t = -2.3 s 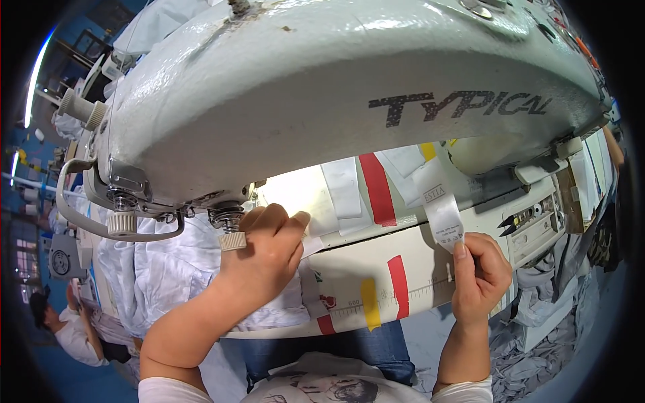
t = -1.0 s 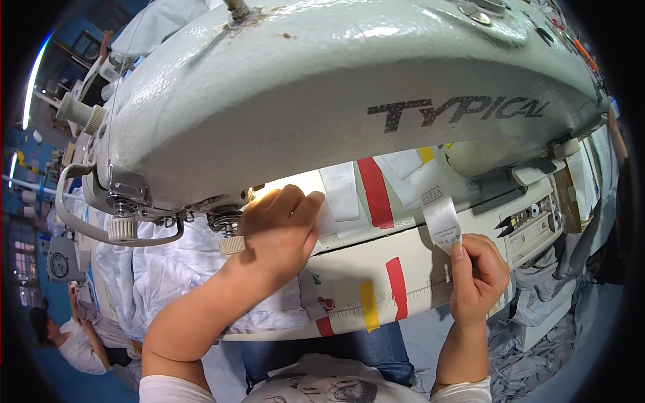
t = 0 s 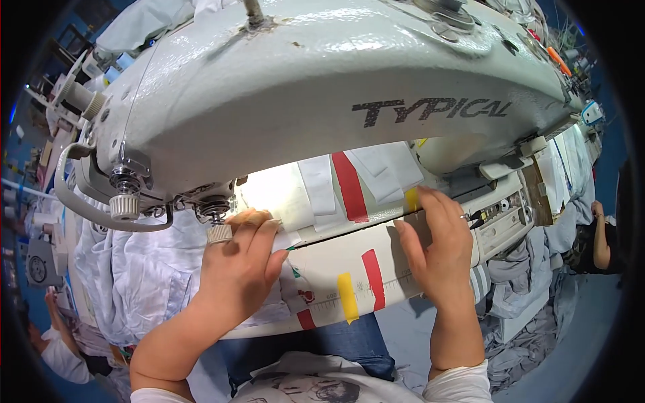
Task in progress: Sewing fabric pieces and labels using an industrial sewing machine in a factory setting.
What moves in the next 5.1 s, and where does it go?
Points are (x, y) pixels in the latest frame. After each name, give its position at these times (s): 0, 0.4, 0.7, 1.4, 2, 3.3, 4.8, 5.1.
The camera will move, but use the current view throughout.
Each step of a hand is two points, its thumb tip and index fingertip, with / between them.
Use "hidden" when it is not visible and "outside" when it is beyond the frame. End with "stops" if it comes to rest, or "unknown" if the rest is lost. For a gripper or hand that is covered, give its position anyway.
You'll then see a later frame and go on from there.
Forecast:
pale blue satin garment: (166, 277) (166, 277) (166, 277) (166, 277) (166, 277) (166, 277) (178, 293) (177, 286)
white care label: (285, 239) (332, 183) (359, 173) (343, 169) (351, 164) (264, 328) (211, 329) (228, 324)
left hand: (277, 254)/(276, 219) (323, 240)/(320, 192) (349, 223)/(347, 174) (260, 332)/(258, 321) (289, 313)/(292, 297) (274, 323)/(294, 310) (223, 320)/(225, 317) (241, 317)/(245, 314)
right hand: (409, 222)/(424, 190) (413, 239)/(420, 223) (418, 262)/(425, 250) (343, 260)/(330, 249) (377, 203)/(371, 195) (286, 322)/(292, 322) (313, 314)/(302, 311) (305, 320)/(282, 310)

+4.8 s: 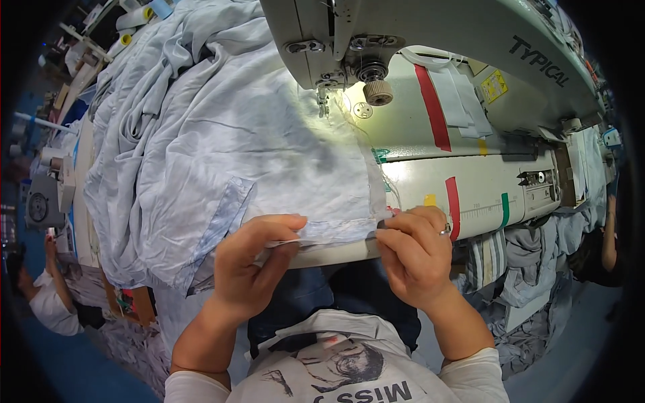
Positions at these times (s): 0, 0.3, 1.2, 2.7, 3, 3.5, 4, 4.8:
pale blue satin garment: (282, 166) (281, 162) (256, 159) (273, 161) (262, 132) (261, 139) (260, 136) (242, 114)
white care label: (289, 241) (316, 232) (292, 98) hidden (287, 64) stops
left hand: (285, 241)/(293, 234) (309, 238)/(319, 232) (320, 146)/(328, 131) (294, 112)/(300, 103) (305, 187)/(321, 159) (306, 217)/(327, 186) (295, 220)/(327, 190) (305, 199)/(325, 157)
right hand: (387, 241)/(385, 232) (376, 249)/(360, 232) (337, 271)/(339, 243) (316, 260)/(329, 213) (319, 249)/(333, 203) (362, 222)/(359, 194) (354, 223)/(345, 197) (347, 204)/(342, 165)

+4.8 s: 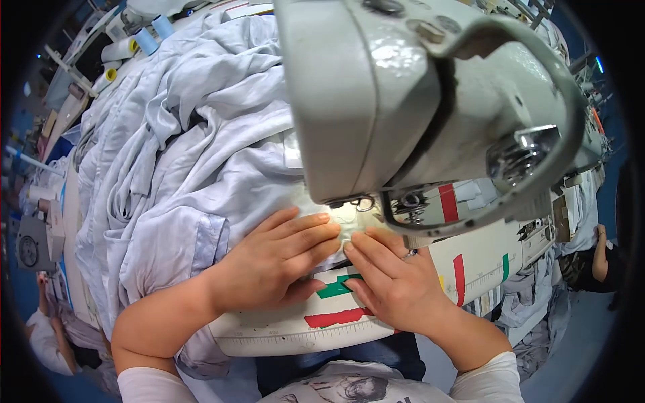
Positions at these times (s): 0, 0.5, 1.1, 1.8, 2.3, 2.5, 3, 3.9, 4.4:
pale blue satin garment: (242, 191) (228, 205) (245, 198) (230, 190) (234, 191) (236, 192) (245, 186) (239, 184) (234, 179)
narrow white ribbon strip: hidden hidden hidden (260, 211) (293, 209) (309, 215) (326, 210) (315, 212) (314, 205)
left hand: (315, 285)/(336, 244) (303, 277)/(331, 234) (309, 280)/(334, 236) (317, 276)/(337, 235) (311, 287)/(336, 241) (314, 285)/(340, 239) (317, 287)/(337, 238) stops
right hand: (356, 285)/(352, 251) (426, 195)/(426, 184) (455, 150)/(458, 135) (233, 296)/(218, 269) (409, 230)/(399, 218) (414, 241)/(398, 228) (411, 240)/(414, 207) (406, 248)/(422, 215) (387, 245)/(397, 216)

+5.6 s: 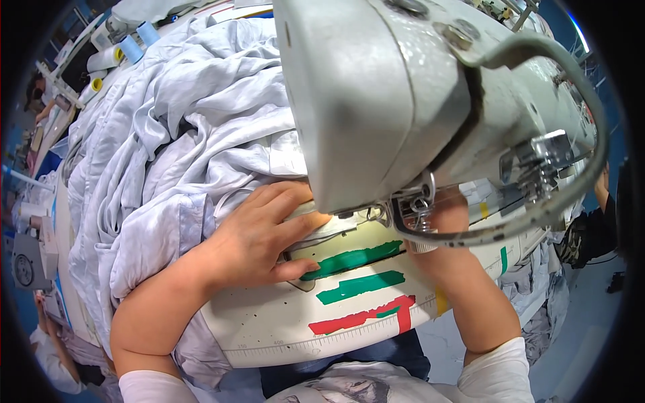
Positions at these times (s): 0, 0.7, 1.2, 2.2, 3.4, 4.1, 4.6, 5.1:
pale blue satin garment: (222, 181) (227, 177) (225, 177) (199, 245) stops
small white wad: hidden hidden hidden (587, 275) (547, 256) (96, 370) (73, 333) (70, 314)
left hand: (305, 266)/(317, 222) (305, 274)/(323, 226) (305, 266)/(319, 219) (272, 248)/(290, 208) (369, 358)/(392, 334) (106, 351)/(103, 342) (75, 328)/(74, 328) (72, 312)/(71, 315)
right hand: (398, 215)/(395, 210) (407, 210)/(409, 199) (407, 212)/(404, 200) (463, 300)/(473, 292) (544, 254)/(539, 256) (328, 312)/(315, 295) (351, 265)/(345, 251) (376, 244)/(377, 235)

